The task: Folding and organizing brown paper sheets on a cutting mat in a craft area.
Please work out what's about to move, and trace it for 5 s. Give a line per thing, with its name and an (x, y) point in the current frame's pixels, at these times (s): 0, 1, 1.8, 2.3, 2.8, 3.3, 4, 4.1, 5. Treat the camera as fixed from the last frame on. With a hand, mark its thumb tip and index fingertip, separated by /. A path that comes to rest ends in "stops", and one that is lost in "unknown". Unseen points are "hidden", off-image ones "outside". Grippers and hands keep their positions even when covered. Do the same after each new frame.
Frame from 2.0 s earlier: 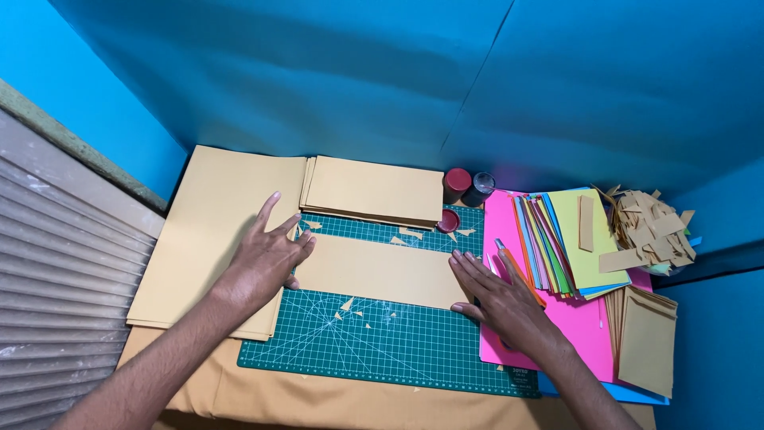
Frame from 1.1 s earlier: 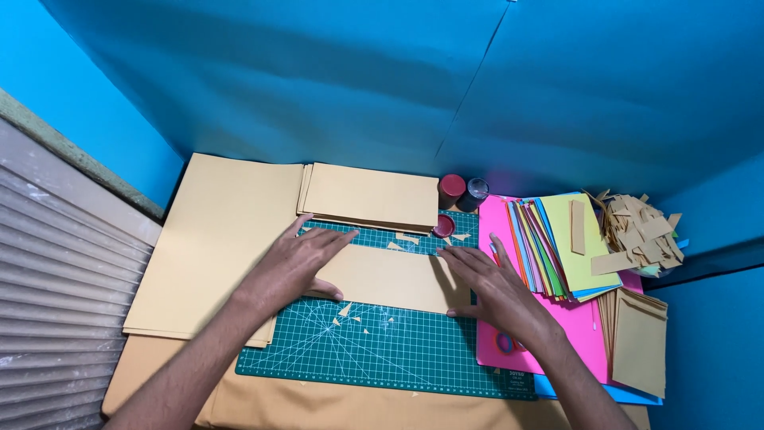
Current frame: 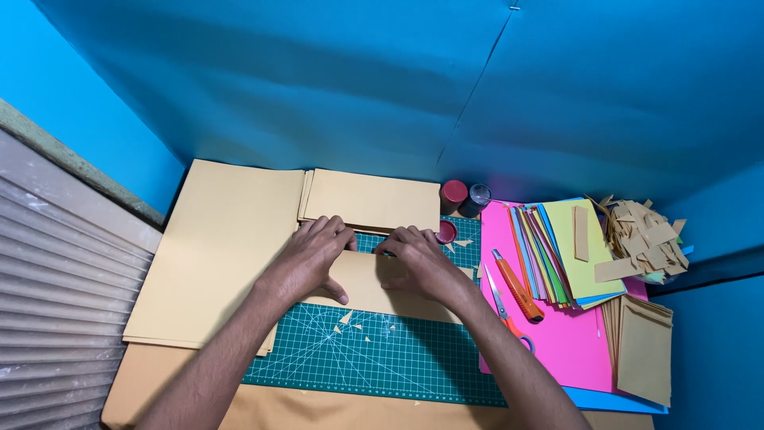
long brown paper strip: (376, 283) (398, 252) (388, 320) (387, 336) (382, 341) (388, 344) stops
left hand: (344, 311)/(349, 252) (377, 249)/(365, 217) (377, 259)/(370, 234) (371, 255)/(377, 244) (367, 258)/(376, 256) (365, 259)/(372, 256) (365, 269)/(371, 263) (366, 269)/(369, 263) (368, 276)/(368, 267)
right hand: (386, 290)/(379, 256) (421, 235)/(419, 223) (412, 254)/(415, 231) (411, 259)/(407, 248) (416, 264)/(407, 258) (423, 265)/(414, 266) (426, 273)/(415, 271) stops

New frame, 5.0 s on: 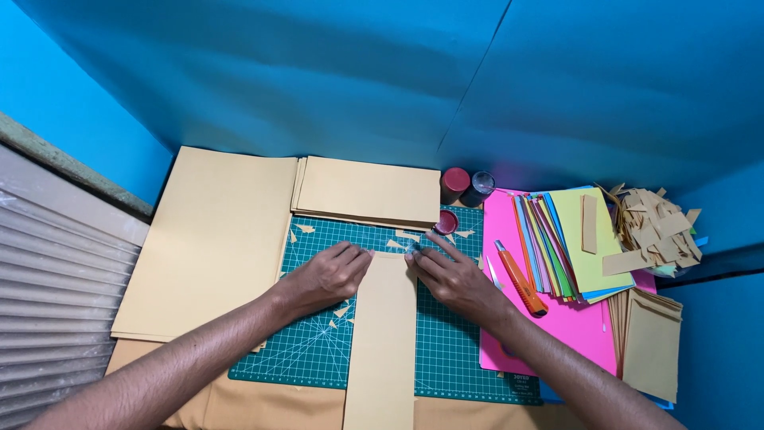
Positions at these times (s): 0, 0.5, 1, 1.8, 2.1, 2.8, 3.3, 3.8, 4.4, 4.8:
long brown paper strip: (383, 339) (381, 339) (383, 341) (382, 340) (377, 339) (381, 324) (380, 333) (383, 330) (380, 336) (384, 338)
left hand: (363, 269)/(364, 261) (364, 274)/(364, 265) (360, 270)/(363, 260) (367, 258)/(363, 237) (368, 258)/(375, 249) (382, 243)/(383, 237) (386, 249)/(388, 244) (371, 239)/(373, 236) (384, 251)/(385, 244) (383, 248)/(387, 244)
right hand: (421, 268)/(410, 264) (393, 282)/(374, 261) (422, 291)/(403, 265) (416, 288)/(401, 263) (406, 265)/(403, 255) (414, 240)/(407, 236) (405, 252)/(401, 250) (414, 244)/(410, 242) (405, 252)/(400, 248) (408, 250)/(404, 249)

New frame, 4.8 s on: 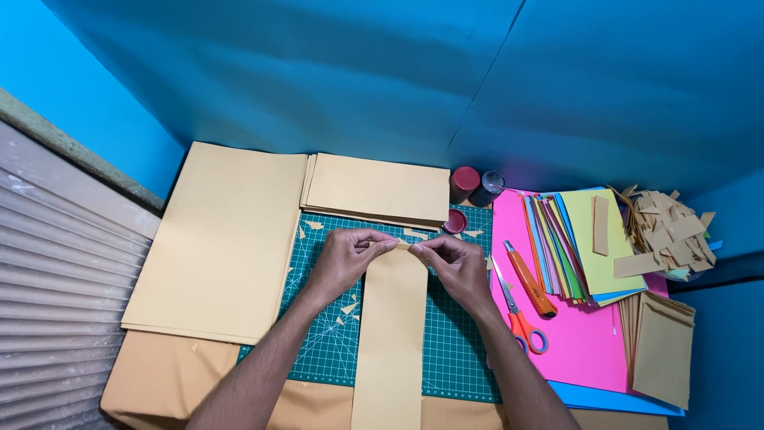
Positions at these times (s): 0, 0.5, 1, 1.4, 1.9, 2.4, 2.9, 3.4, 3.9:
long brown paper strip: (392, 334) (385, 332) (389, 332) (386, 333) (395, 317) (358, 216) (375, 288) (392, 297) (387, 309)
left hand: (391, 244)/(395, 240) (387, 241)/(388, 236) (393, 246)/(395, 240) (394, 245)/(396, 240) (375, 223)/(379, 218) (255, 187)/(238, 165) (378, 264)/(373, 226) (389, 240)/(388, 232) (378, 234)/(378, 224)
right hand: (417, 247)/(413, 246) (415, 244)/(411, 244) (413, 249)/(410, 247) (418, 245)/(413, 245) (416, 254)/(416, 233) (435, 248)/(450, 205) (441, 233)/(449, 212) (433, 238)/(443, 217) (430, 241)/(435, 226)

